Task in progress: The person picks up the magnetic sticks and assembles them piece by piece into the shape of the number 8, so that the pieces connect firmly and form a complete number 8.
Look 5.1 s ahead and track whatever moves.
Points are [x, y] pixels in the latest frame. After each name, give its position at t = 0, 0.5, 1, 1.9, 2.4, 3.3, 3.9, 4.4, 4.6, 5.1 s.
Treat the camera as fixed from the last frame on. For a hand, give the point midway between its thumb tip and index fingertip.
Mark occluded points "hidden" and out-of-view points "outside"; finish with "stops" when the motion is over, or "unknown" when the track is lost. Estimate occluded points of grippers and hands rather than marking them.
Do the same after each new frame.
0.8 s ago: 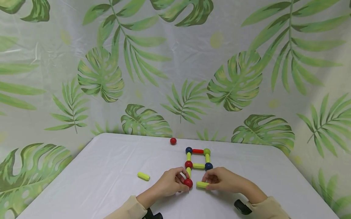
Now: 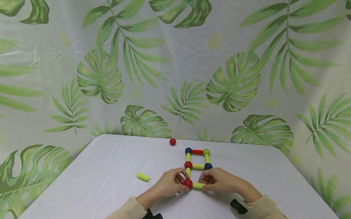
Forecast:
red magnetic ball: [173, 142] [173, 142] [173, 142] [173, 142] [173, 142] [174, 145] [174, 146] [175, 144] [176, 145] [181, 145]
right hand: [202, 186] [203, 186] [202, 183] [186, 150] [175, 139] [175, 145] [176, 146] [177, 145] [178, 145] [183, 145]

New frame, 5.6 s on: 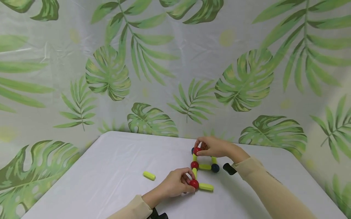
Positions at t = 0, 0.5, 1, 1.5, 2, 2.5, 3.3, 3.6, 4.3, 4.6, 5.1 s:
red magnetic ball: [197, 151] [213, 159] [222, 173] [223, 181] [223, 186] [221, 189] stops
left hand: [197, 184] [197, 184] [197, 183] [198, 183] [198, 184] [198, 184] [198, 183] [197, 183] [194, 180] [185, 172] [166, 167]
right hand: [198, 151] [212, 158] [221, 173] [223, 180] [223, 185] [221, 187] [219, 188] [219, 187] [219, 183] [220, 173] [218, 166]

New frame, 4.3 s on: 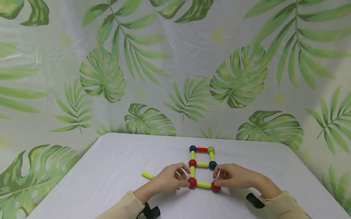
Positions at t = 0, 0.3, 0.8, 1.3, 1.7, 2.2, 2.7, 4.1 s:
yellow magnetic stick: [148, 175] [148, 175] [148, 175] [148, 175] [148, 176] [149, 177] [154, 178] [192, 167]
left hand: [191, 178] [182, 171] [163, 167] [154, 172] [152, 176] [153, 178] [157, 179] [195, 168]
right hand: [216, 180] [217, 170] [215, 163] [214, 164] [215, 164] [214, 164] [213, 164] [211, 163]

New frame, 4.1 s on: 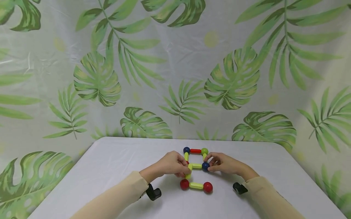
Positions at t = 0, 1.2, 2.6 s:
yellow magnetic stick: [189, 170] [207, 174] [207, 175]
left hand: [191, 171] [208, 175] [208, 175]

